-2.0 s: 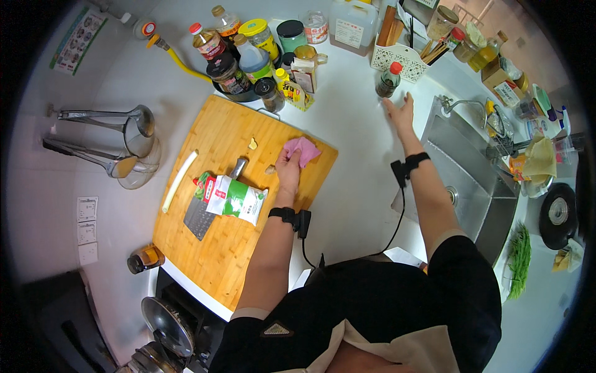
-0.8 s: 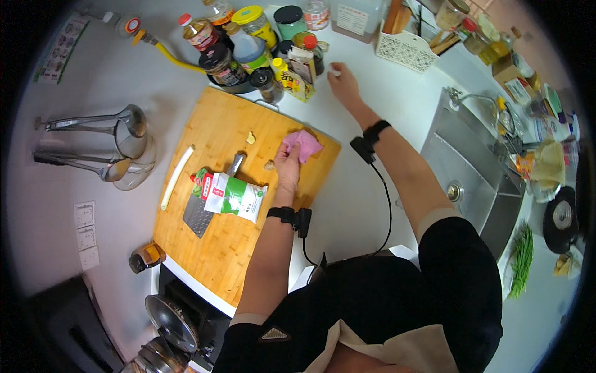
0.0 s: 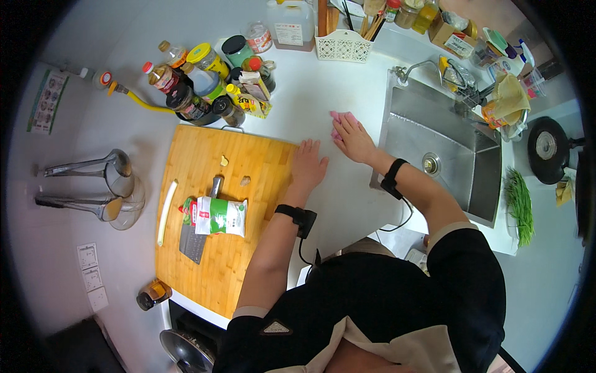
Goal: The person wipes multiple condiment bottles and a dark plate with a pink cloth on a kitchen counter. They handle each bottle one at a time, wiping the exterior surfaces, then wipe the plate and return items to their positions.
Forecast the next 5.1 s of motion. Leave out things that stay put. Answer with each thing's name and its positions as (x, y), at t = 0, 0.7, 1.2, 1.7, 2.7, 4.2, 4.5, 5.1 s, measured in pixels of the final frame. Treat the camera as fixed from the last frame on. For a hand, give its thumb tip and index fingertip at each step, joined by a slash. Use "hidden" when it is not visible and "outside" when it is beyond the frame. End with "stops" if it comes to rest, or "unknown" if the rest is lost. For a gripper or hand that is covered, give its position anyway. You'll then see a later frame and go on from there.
pink cloth: (341, 123) (376, 63) (320, 103) (336, 95) (294, 9) (371, 140) (342, 124) (330, 121)
large translucent plastic jug: (292, 26) (292, 26) (292, 26) (292, 26) (291, 27) (331, 129) (325, 125) (317, 129)
left hand: (325, 159)/(316, 142) (328, 167)/(322, 145) (329, 164)/(324, 140) (330, 165)/(318, 138) (331, 167)/(317, 141) (319, 139)/(306, 124) (336, 109)/(307, 99) (327, 118)/(304, 104)
right hand: (336, 141)/(336, 121) (371, 68)/(380, 59) (319, 117)/(315, 104) (335, 103)/(336, 81) (291, 8)/outside (363, 116)/(358, 116) (341, 116)/(333, 106) (333, 119)/(330, 116)

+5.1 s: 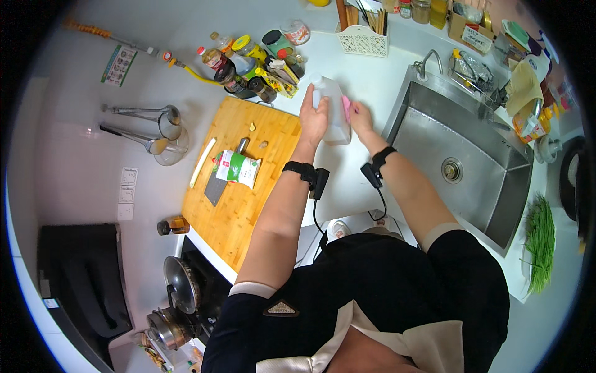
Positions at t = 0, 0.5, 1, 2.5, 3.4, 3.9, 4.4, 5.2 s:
pink cloth: (346, 107) (335, 97) (343, 91) (347, 117) (311, 130) (302, 125) (324, 129) (326, 125)
left hand: (325, 98)/(312, 86) (322, 98)/(309, 85) (323, 97)/(310, 85) (324, 102)/(308, 86) (300, 117)/(306, 112) (303, 104)/(295, 96) (320, 124)/(326, 118) (328, 127)/(329, 119)
right hand: (348, 105)/(348, 103) (337, 95)/(339, 90) (352, 83)/(345, 77) (346, 113)/(344, 110) (318, 112)/(315, 100) (325, 112)/(323, 97) (329, 105)/(326, 96) (333, 103)/(329, 95)

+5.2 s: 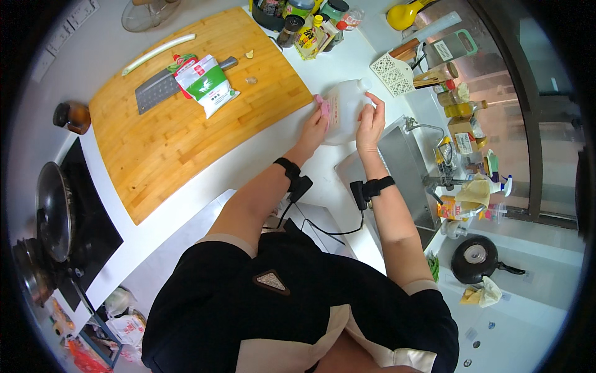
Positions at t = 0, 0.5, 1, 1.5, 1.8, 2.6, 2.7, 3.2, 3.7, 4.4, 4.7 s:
pink cloth: (322, 107) (344, 115) (341, 120) (336, 132) (334, 100) (308, 134) (312, 133) (312, 156) (295, 141) (336, 91) (335, 95)
left hand: (326, 111)/(326, 104) (353, 110)/(352, 101) (350, 120)/(350, 114) (344, 113)/(346, 109) (333, 89)/(332, 89) (313, 144)/(316, 139) (310, 136)/(312, 132) (312, 169)/(318, 149) (295, 155)/(294, 142) (337, 100)/(337, 90) (339, 95)/(340, 91)

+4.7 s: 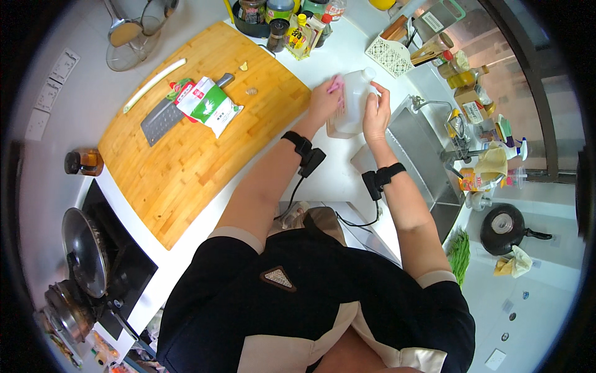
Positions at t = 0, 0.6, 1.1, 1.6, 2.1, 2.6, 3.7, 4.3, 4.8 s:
pink cloth: (336, 90) (331, 97) (327, 103) (361, 91) (331, 103) (369, 98) (367, 60) (417, 86) (371, 92)
left hand: (340, 89)/(340, 84) (340, 75)/(337, 89) (334, 104)/(334, 105) (358, 105)/(362, 93) (330, 97)/(337, 95) (362, 78)/(375, 81) (360, 114)/(355, 78) stops
right hand: (373, 94)/(373, 85) (374, 97)/(374, 86) (374, 96)/(373, 85) (376, 92)/(373, 83) (373, 91)/(370, 82) (366, 107)/(370, 80) (368, 86)/(367, 79) (439, 82)/(426, 70) (371, 85)/(369, 79)

